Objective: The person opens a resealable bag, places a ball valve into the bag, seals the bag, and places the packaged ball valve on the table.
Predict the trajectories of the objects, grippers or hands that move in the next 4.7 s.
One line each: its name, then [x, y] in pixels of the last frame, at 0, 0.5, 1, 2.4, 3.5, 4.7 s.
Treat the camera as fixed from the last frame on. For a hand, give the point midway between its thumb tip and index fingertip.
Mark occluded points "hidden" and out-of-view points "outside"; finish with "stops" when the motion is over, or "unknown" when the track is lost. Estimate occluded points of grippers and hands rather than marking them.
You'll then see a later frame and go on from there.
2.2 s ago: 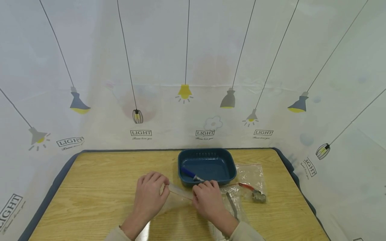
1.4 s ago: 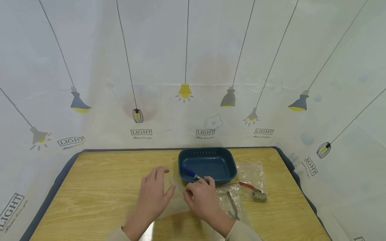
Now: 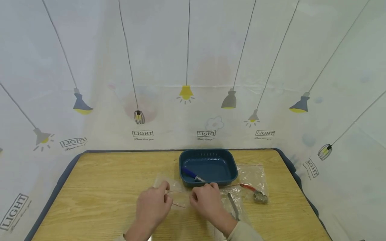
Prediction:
clear resealable bag with red strip: [174, 204] [174, 205] [172, 204] [160, 200] [159, 198] [162, 196]
ball valve with blue handle: [198, 178] [198, 178] [198, 178] [195, 175] [197, 172] [198, 170]
left hand: [169, 190] [170, 190] [172, 186] [172, 186] [172, 185] [171, 182]
right hand: [196, 194] [193, 196] [189, 196] [196, 171] [199, 171] [198, 168]

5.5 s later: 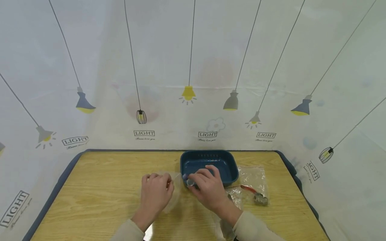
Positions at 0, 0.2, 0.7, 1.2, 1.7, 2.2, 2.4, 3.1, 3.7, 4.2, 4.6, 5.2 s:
clear resealable bag with red strip: [165, 197] [165, 199] [168, 199] [170, 200] [170, 200] [170, 201] [171, 201] [172, 202] [174, 202] [173, 208] [173, 209] [177, 201]
ball valve with blue handle: [190, 181] [186, 183] [183, 186] [182, 186] [180, 187] [180, 192] [179, 194] [173, 202] [175, 202] [179, 207] [184, 207] [183, 206]
left hand: [173, 180] [175, 180] [177, 180] [177, 179] [177, 178] [179, 180] [178, 181] [175, 178] [170, 179] [163, 183] [165, 187] [171, 184]
right hand: [190, 177] [186, 181] [183, 184] [180, 185] [179, 190] [183, 194] [185, 194] [182, 203] [187, 193] [186, 187] [190, 186] [200, 174]

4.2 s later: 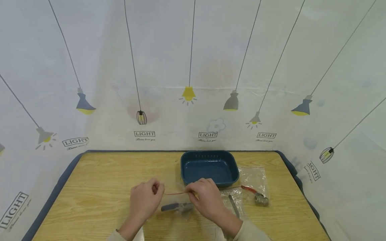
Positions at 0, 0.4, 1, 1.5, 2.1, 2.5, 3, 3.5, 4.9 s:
clear resealable bag with red strip: [174, 209] [173, 209] [178, 202] [177, 199] [175, 201] stops
left hand: [163, 184] [166, 187] [172, 185] [172, 180] [175, 180] [173, 183] [171, 183] stops
right hand: [187, 188] [191, 187] [201, 174] [200, 173] [178, 182] [177, 183] [174, 182] [173, 181] [176, 181]

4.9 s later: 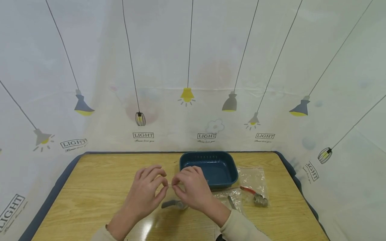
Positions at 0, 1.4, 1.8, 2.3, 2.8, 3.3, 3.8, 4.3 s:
right hand: [175, 182] [177, 184] [179, 184] [180, 183] [181, 183] [184, 184] [180, 184] [175, 184]

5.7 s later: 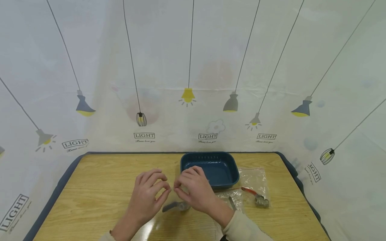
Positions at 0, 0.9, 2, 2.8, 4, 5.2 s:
right hand: [176, 185] [182, 183] [189, 183] [193, 181] [199, 180] [200, 177]

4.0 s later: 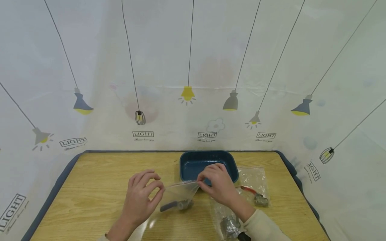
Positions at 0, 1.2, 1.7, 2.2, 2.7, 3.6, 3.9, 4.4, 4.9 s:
right hand: [198, 179] [199, 176] [171, 185] [169, 184] [170, 184] [188, 181] [196, 179] [200, 180] [199, 182]

